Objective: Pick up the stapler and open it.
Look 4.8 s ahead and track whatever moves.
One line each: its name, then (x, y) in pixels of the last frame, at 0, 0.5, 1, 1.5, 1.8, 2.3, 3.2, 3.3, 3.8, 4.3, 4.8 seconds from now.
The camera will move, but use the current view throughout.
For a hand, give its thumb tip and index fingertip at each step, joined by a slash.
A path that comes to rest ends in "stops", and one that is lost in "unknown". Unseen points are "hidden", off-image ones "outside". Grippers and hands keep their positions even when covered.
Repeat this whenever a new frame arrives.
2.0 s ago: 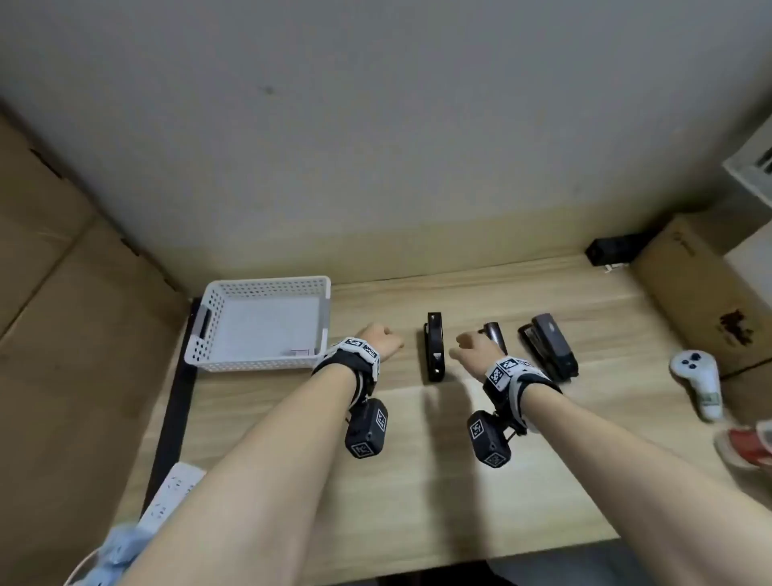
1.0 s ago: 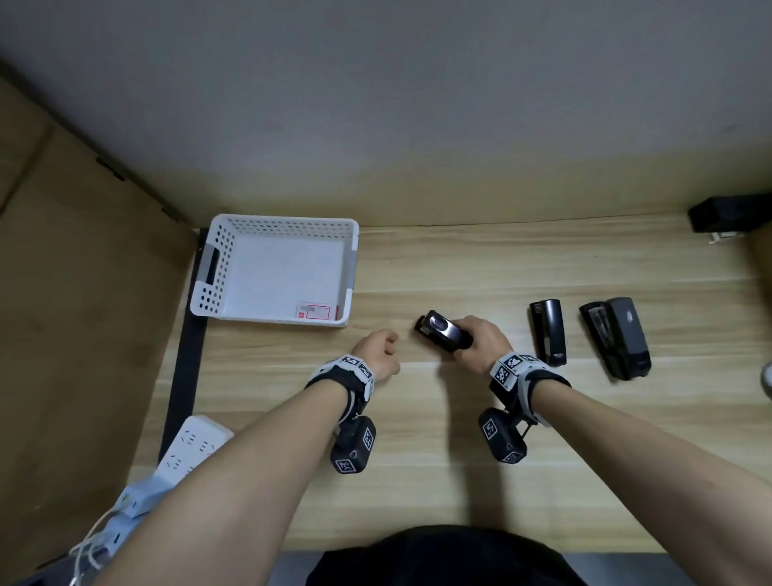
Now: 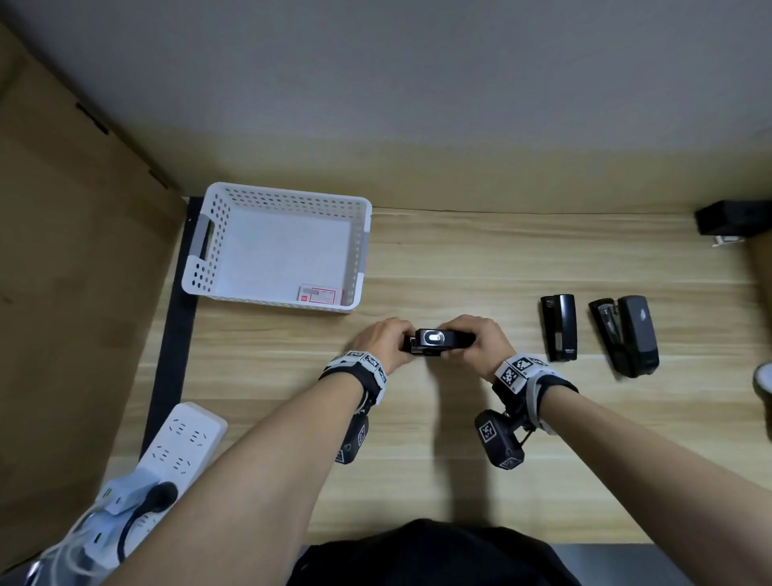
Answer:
black stapler with sliding metal tray: (438, 341) (453, 343) (462, 329) (447, 325) (446, 325) (452, 319) (454, 307) stops
left hand: (411, 357)/(416, 340) (422, 359)/(423, 346) (429, 357)/(411, 348) (425, 334)/(412, 343) (424, 319)/(415, 301) (428, 308)/(426, 298) (436, 309)/(437, 294) (434, 309)/(436, 295) (433, 314)/(434, 298) (409, 327)/(413, 299) (409, 315)/(406, 311)
right hand: (444, 360)/(437, 337) (460, 360)/(451, 336) (472, 324)/(471, 307) (476, 325)/(486, 315) (473, 340)/(478, 321) (475, 339)/(486, 318) (470, 315)/(480, 312) (469, 315)/(481, 310) (487, 315)/(498, 306) (468, 323)/(467, 304) (472, 321)/(469, 300)

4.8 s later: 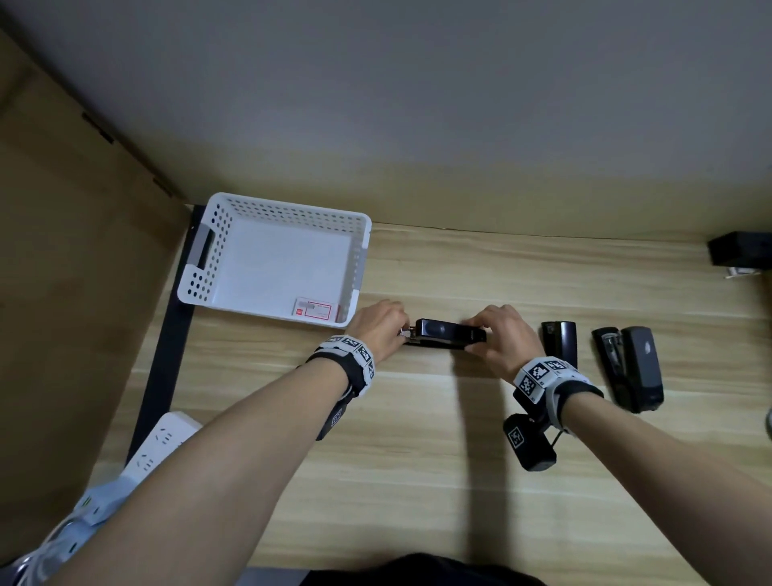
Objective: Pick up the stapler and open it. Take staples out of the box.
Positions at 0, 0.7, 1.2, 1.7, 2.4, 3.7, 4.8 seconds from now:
black stapler with sliding metal tray: (445, 333) (460, 360) (451, 368) stops
small red and white staple box: (312, 309) (312, 309) hidden hidden (340, 331) (325, 449) (345, 430)
left hand: (404, 335)/(402, 330) (387, 366)/(384, 365) (313, 310)/(316, 311) (340, 313)/(306, 291) (358, 346)/(338, 314) (331, 451)/(319, 438) (330, 441)/(333, 419)
right hand: (468, 345)/(466, 323) (488, 366)/(482, 340) (412, 347)/(409, 328) (397, 311)/(388, 300) (401, 352)/(387, 346) (346, 477)/(345, 438) (376, 443)/(372, 418)

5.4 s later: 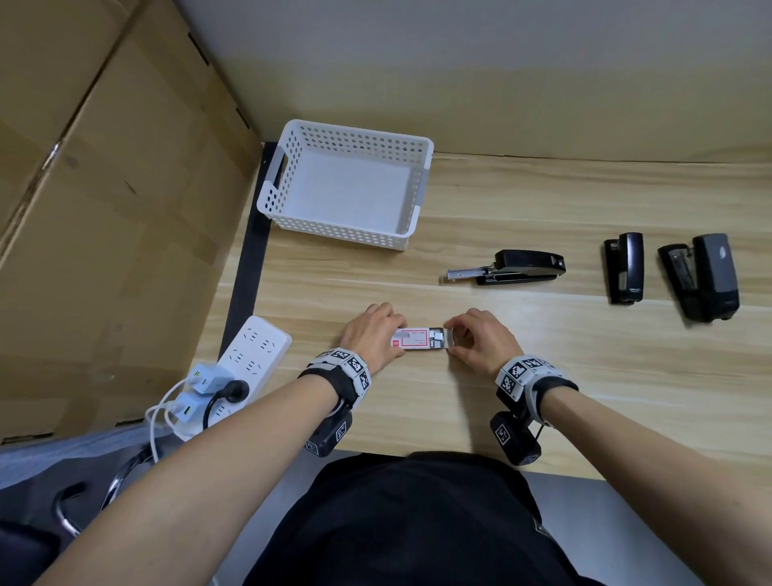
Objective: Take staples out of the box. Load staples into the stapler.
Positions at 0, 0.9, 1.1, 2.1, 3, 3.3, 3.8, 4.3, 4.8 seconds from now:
black stapler with sliding metal tray: (521, 267) (521, 267) (521, 267) (521, 267) (521, 267) (521, 267) (514, 264) (506, 269) (504, 270)
short silver staple strip: hidden hidden hidden hidden (463, 314) (457, 314) (456, 294) (461, 271) (465, 272)
left hand: (406, 346)/(405, 324) (415, 344)/(416, 325) (414, 343)/(415, 325) (415, 346)/(416, 325) (429, 327)/(419, 316) (456, 315)/(453, 300) (457, 294)/(452, 296) (460, 268)/(457, 267) (461, 270)/(458, 270)
right hand: (451, 351)/(447, 329) (442, 343)/(444, 336) (441, 338)/(442, 335) (448, 343)/(442, 336) (467, 320)/(465, 315) (480, 328)/(473, 314) (528, 274)/(520, 258) (508, 285)/(510, 251) (508, 283)/(509, 253)

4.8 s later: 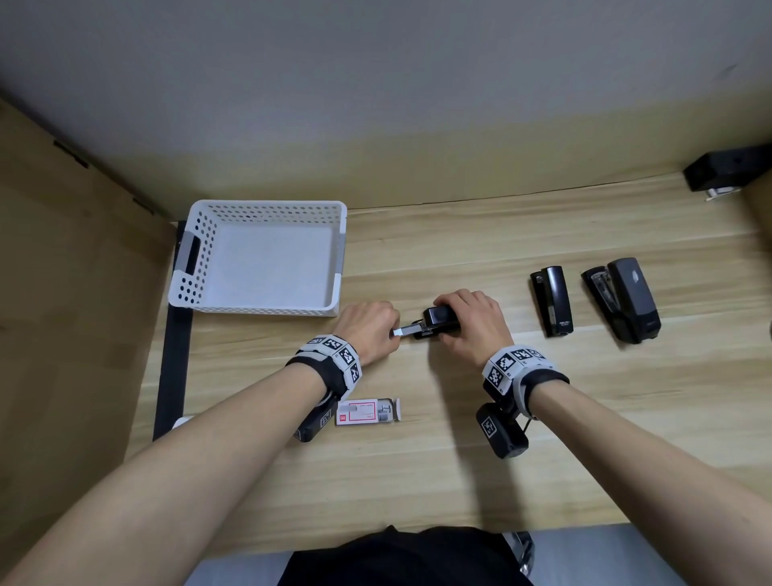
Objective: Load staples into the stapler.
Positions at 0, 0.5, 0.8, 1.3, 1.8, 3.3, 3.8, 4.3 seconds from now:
small red and white staple box: (368, 412) (368, 412) (368, 412) (368, 412) (368, 412) (362, 422) stops
left hand: (394, 331)/(392, 331) (395, 331)/(394, 331) (396, 333)/(395, 328) (398, 344)/(416, 324) (368, 360)/(391, 350) (359, 407)/(358, 390) (349, 395)/(354, 390) (350, 401)/(356, 393)
right hand: (442, 337)/(439, 306) (443, 336)/(439, 307) (443, 336)/(439, 306) (444, 334)/(439, 308) (426, 345)/(424, 324) (396, 378)/(403, 383) (386, 401)/(388, 392) (385, 383)/(384, 391)

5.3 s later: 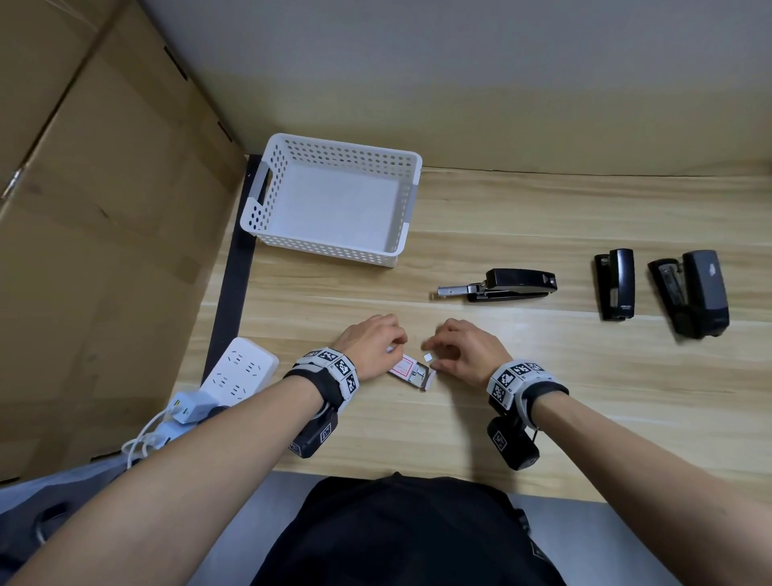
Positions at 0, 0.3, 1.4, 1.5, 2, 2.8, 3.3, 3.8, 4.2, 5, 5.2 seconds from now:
black stapler with sliding metal tray: (514, 285) (514, 285) (514, 285) (514, 285) (498, 285) (497, 285) (497, 284) (497, 283) (498, 284) (514, 285) (514, 285)
short silver staple strip: (428, 358) (425, 353) (421, 336) (421, 335) (443, 301) (461, 287) (462, 289) (462, 288) hidden hidden hidden
left hand: (400, 345)/(406, 343) (393, 347)/(399, 345) (413, 338)/(411, 328) (425, 337)/(418, 325) (450, 301)/(444, 300) (467, 287)/(468, 277) (465, 290)/(465, 278) (460, 291)/(455, 289) (461, 287)/(456, 290) (425, 326)/(429, 330) (427, 330)/(421, 323)
right hand: (432, 366)/(424, 349) (428, 357)/(425, 352) (448, 321)/(437, 314) (460, 304)/(449, 297) (493, 306)/(496, 262) (490, 297)/(494, 275) (491, 294)/(496, 275) (492, 292)/(497, 276) (490, 296)/(496, 269) (493, 319)/(486, 290) (487, 328)/(474, 305)

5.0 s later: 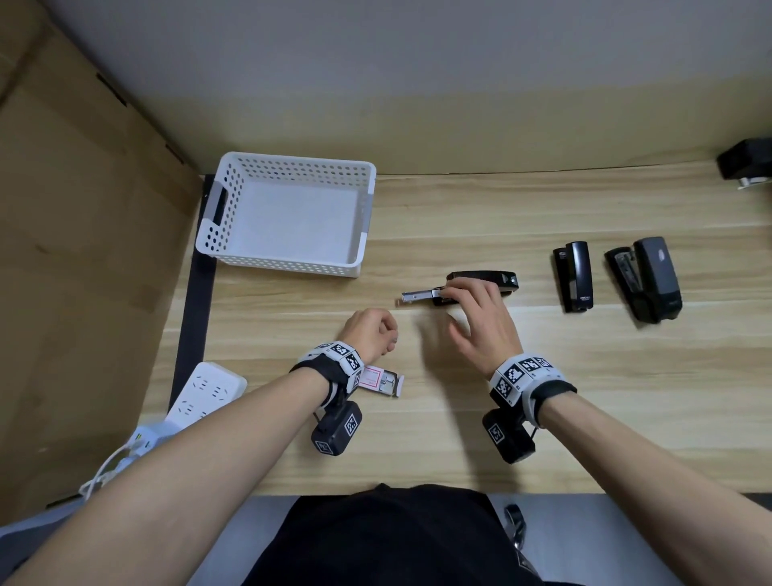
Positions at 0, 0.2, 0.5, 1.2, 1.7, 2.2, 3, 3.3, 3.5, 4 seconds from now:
short silver staple strip: hidden hidden hidden (382, 347) (389, 342) (409, 306) (427, 293) (429, 294) (431, 293) hidden
left hand: (392, 334)/(395, 338) (394, 338)/(388, 331) (393, 335)/(374, 327) (367, 349)/(371, 341) (393, 340)/(389, 335) (408, 304)/(404, 307) (430, 290)/(425, 288) (423, 301)/(423, 297) (423, 305)/(429, 298) (379, 320)/(396, 315)
right hand: (455, 322)/(445, 293) (449, 331)/(435, 309) (421, 351)/(416, 337) (394, 352)/(392, 332) (460, 302)/(457, 284) (462, 289)/(471, 263) (457, 305)/(470, 267) (459, 304)/(470, 267) (460, 302)/(470, 267) (417, 345)/(416, 343)

